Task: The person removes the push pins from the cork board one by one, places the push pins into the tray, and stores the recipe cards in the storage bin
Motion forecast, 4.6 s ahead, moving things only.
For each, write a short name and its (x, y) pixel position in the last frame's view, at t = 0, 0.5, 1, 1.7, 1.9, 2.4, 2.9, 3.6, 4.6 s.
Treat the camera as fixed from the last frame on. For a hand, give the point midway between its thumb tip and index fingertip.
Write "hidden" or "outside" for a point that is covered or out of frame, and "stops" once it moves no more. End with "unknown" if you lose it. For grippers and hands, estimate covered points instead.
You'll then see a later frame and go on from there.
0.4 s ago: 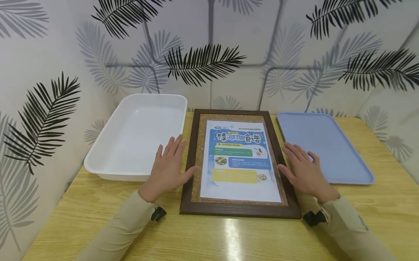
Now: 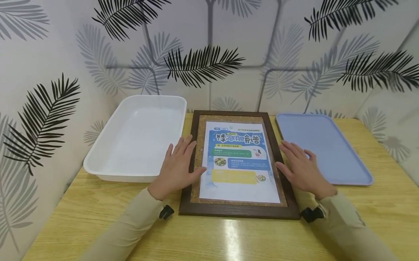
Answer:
left hand: (202, 153) (210, 149) (214, 147) (217, 143) (219, 143) (221, 142) (221, 139) (223, 135) (226, 134)
right hand: (273, 152) (270, 150) (261, 148) (250, 144) (249, 144) (240, 142) (238, 140) (235, 137) (232, 130)

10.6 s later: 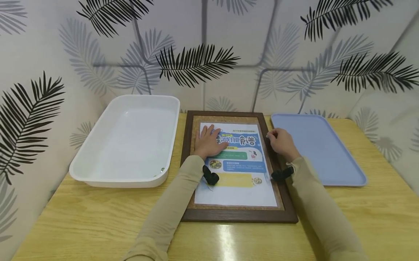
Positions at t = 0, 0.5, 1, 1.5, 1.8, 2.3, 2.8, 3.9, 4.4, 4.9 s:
small teal push pin: (267, 135) (283, 139) (286, 143) (286, 144) (287, 144) hidden hidden hidden hidden hidden
right hand: (266, 134) (279, 139) (281, 142) (283, 143) (284, 142) (279, 140) (261, 145) (261, 148) (261, 146) (258, 145)

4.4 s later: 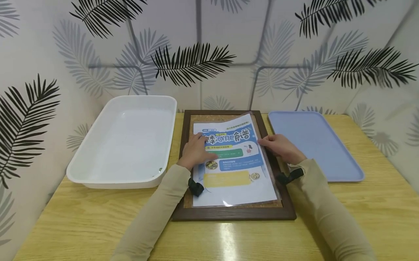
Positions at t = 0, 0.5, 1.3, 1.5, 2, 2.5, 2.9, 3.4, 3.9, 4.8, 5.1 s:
laminated recipe card: (230, 158) (231, 157) (231, 155) (232, 154) (238, 145) (237, 146) (226, 141) (193, 142) (172, 140) (136, 136) (130, 135)
left hand: (213, 146) (213, 146) (211, 143) (204, 136) (204, 134) (205, 138) (194, 131) (160, 135) (141, 136) (107, 128) (102, 129)
right hand: (259, 144) (255, 143) (254, 144) (255, 141) (262, 137) (262, 139) (253, 136) (223, 134) (206, 134) (172, 131) (167, 129)

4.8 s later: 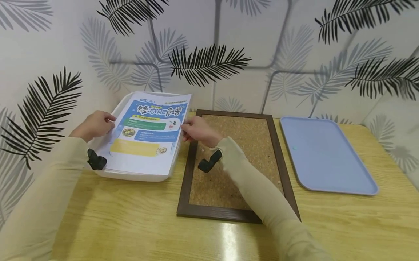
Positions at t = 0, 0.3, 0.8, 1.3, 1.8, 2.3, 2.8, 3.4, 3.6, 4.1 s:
laminated recipe card: (149, 131) (143, 130) (145, 129) (145, 129) (142, 139) stops
left hand: (123, 123) (117, 123) (119, 122) (120, 121) (121, 120) (136, 125) (144, 128) (161, 133) (166, 135) unknown
right hand: (184, 129) (180, 127) (181, 122) (182, 121) (183, 120) (183, 121) (188, 126) (200, 134) (204, 136) unknown

